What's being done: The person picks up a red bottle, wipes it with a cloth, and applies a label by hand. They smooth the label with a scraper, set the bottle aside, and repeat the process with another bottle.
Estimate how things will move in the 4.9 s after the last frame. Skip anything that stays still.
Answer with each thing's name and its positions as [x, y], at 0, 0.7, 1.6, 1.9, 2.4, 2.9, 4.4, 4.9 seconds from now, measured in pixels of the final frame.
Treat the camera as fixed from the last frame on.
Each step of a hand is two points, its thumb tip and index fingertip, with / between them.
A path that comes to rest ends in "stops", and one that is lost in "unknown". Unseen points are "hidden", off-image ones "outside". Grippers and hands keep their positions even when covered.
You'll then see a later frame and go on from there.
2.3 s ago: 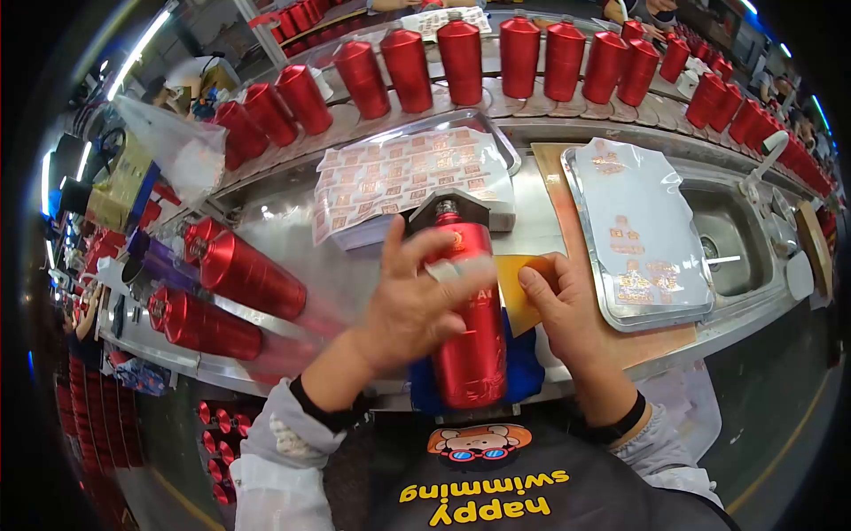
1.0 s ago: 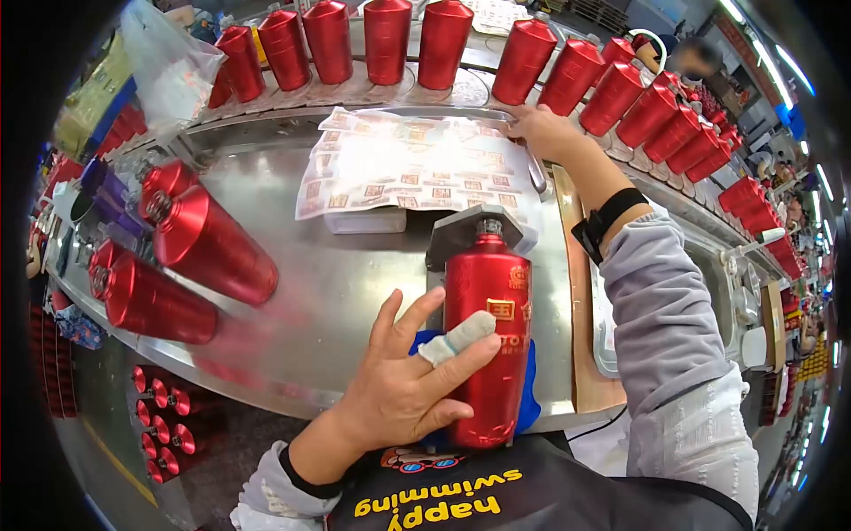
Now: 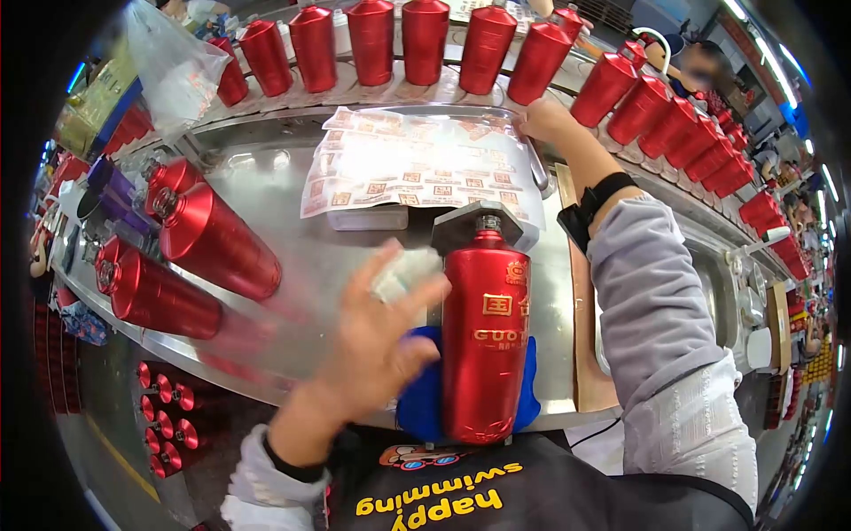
small square gold label: [511, 129] [521, 126] [543, 124] [581, 187] [624, 233] [600, 256] [497, 384] [496, 384]
left hand: [446, 350]/[443, 282] [423, 130]/[452, 128] [532, 128]/[523, 135] [559, 216]/[559, 202] [472, 330]/[449, 274] [475, 323]/[473, 269] [499, 382]/[444, 299] [497, 379]/[447, 297]
right hand: [517, 122]/[533, 125] [520, 123]/[535, 136] [564, 147]/[566, 133] [588, 224]/[599, 206] [629, 219]/[632, 220] [614, 247]/[624, 245] [522, 380]/[530, 369] [520, 382]/[528, 369]

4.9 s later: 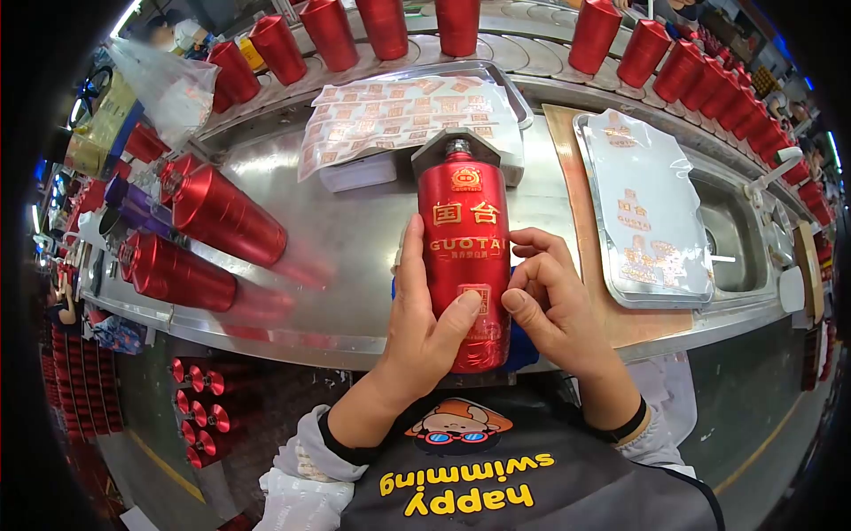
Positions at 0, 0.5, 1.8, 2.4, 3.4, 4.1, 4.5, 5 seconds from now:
left hand: [474, 296]/[417, 220] [478, 286]/[416, 210] [482, 313]/[417, 221] [474, 283]/[417, 210] [457, 291]/[416, 217] [445, 283]/[419, 221] [451, 299]/[417, 220] [464, 315]/[419, 225]
right hand: [501, 299]/[513, 287] [502, 300]/[514, 288] [488, 330]/[515, 291] [488, 333]/[516, 291] [484, 310]/[516, 286] [475, 303]/[513, 278] [488, 310]/[518, 284] [492, 334]/[516, 287]

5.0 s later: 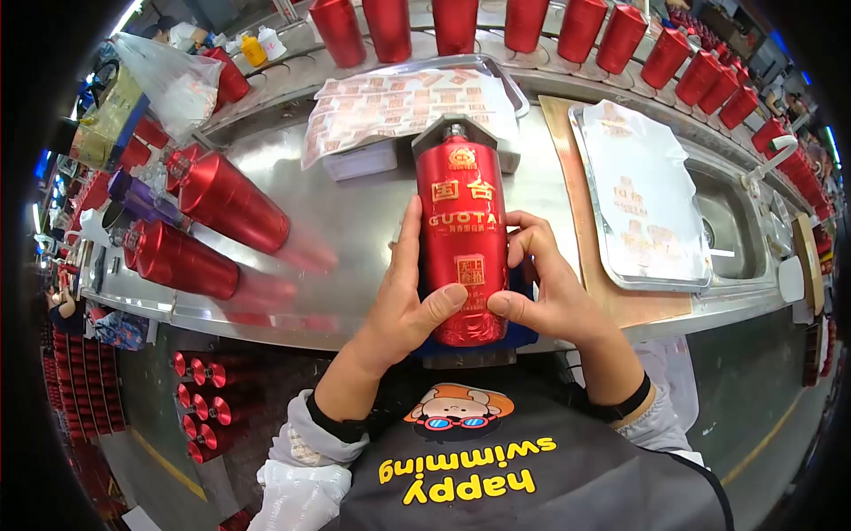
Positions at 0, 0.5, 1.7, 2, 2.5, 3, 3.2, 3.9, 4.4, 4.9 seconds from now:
red metal bottle: [463, 236] [462, 235] [464, 234] [468, 235] [461, 235] [474, 238] [509, 237] [226, 446] [240, 443] [220, 451]
yellow scraper card: hidden [548, 258] [554, 319] [520, 318] [545, 275] [533, 243] [557, 279] [511, 313] [495, 277] [532, 269]
small square gold label: [471, 275] [473, 279] [468, 274] [471, 276] [471, 274] [481, 279] [526, 267] hidden hidden hidden
left hand: [462, 285]/[418, 204] [468, 307]/[488, 252] [492, 377]/[507, 317] [454, 312]/[466, 250] [481, 289]/[417, 200] [448, 169]/[445, 162] [508, 127]/[520, 144] [206, 438]/[203, 434] [227, 441]/[225, 448] [193, 386]/[177, 382]
right hand: [490, 305]/[513, 262] [553, 250]/[556, 222] [560, 323]/[563, 305] [525, 321]/[525, 310] [539, 261]/[541, 253] [526, 250]/[531, 246] [560, 260]/[558, 249] [508, 304]/[514, 280] [493, 262]/[491, 247] [529, 243]/[519, 212]

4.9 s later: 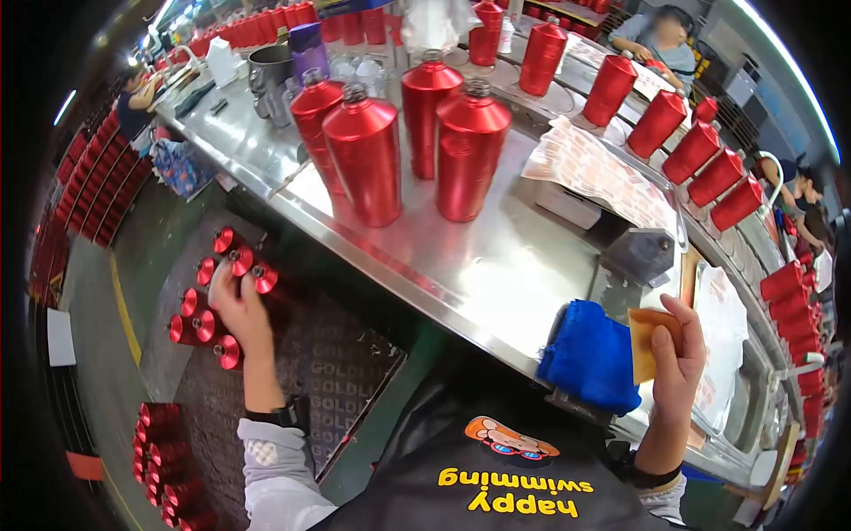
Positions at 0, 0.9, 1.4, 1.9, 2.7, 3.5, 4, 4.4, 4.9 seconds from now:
red metal bottle: [609, 90] [647, 119] [722, 216] [583, 311] [580, 312] [591, 313] [603, 314] stops
large gold GUOTAI label: [718, 280] [718, 280] [718, 280] [718, 280] [706, 274] [695, 269] [707, 273] [711, 287] [709, 308]
left hand: [247, 275]/[230, 261] [466, 170]/[440, 111] [671, 230]/[658, 151] [625, 256]/[625, 274] [640, 287]/[608, 234] [641, 287]/[603, 236] [628, 291]/[601, 248] [594, 393]/[592, 281] [625, 300]/[609, 260]
right hand: [657, 326]/[658, 305] [668, 86]/[673, 87] [787, 156]/[781, 166] [656, 280]/[645, 262] [705, 292]/[701, 286] [694, 257]/[697, 252] [716, 268]/[719, 271] [710, 284]/[716, 286] [712, 305]/[719, 303]

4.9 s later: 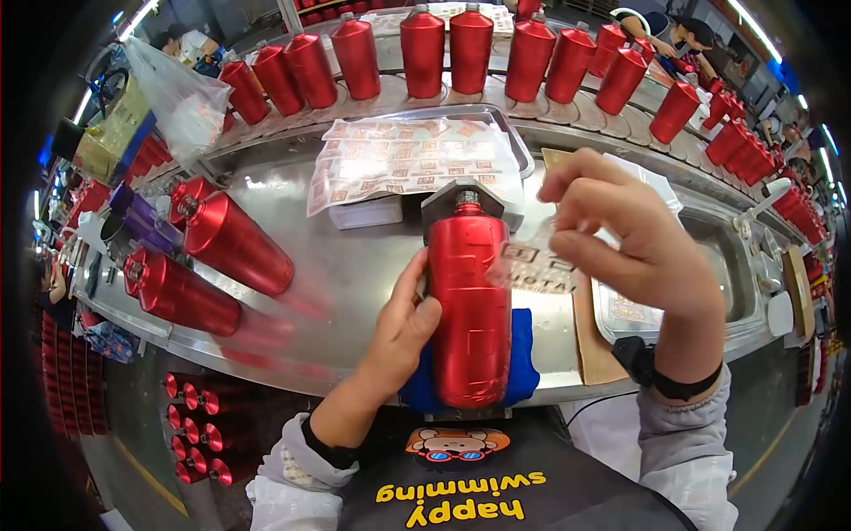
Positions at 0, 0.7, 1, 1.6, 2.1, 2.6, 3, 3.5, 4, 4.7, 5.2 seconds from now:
red metal bottle: [469, 303] [463, 298] [460, 296] [453, 294] [451, 294] [450, 291] [444, 292] [444, 291] [446, 292] [442, 290] [443, 281]
large gold GUOTAI label: [535, 263] [467, 264] [462, 259] [451, 256] [448, 256] [453, 255] [449, 253] [446, 252] [454, 251] [449, 249] [457, 237]
left hand: [437, 298]/[432, 247] [448, 275]/[423, 229] unknown
right hand: [555, 247]/[570, 235] [477, 245]/[494, 240] [469, 240]/[487, 239] [463, 240]/[483, 236] [459, 238]/[481, 236] [487, 219]/[489, 196] [476, 260]/[481, 226] [463, 276]/[477, 226] [469, 254]/[474, 224] stops

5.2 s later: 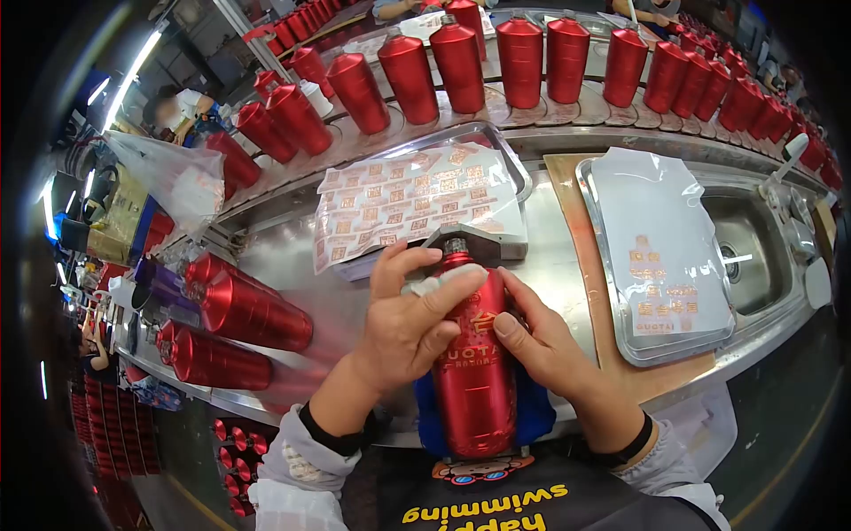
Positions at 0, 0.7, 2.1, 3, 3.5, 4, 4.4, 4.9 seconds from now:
yellow scraper card: hidden hidden hidden hidden hidden [563, 323] [543, 321] [468, 212]
left hand: [465, 331]/[472, 274] [480, 411]/[489, 359] [452, 322]/[428, 271] [448, 325]/[435, 272] [447, 337]/[417, 273] [499, 432]/[514, 356] [473, 340]/[483, 272] [488, 460]/[434, 363]
right hand: [494, 320]/[501, 271] [508, 320]/[507, 276] [484, 321]/[501, 263] [496, 340]/[509, 269] [492, 353]/[505, 270] [565, 317]/[568, 296] [547, 309]/[546, 290] [486, 220]/[483, 211]

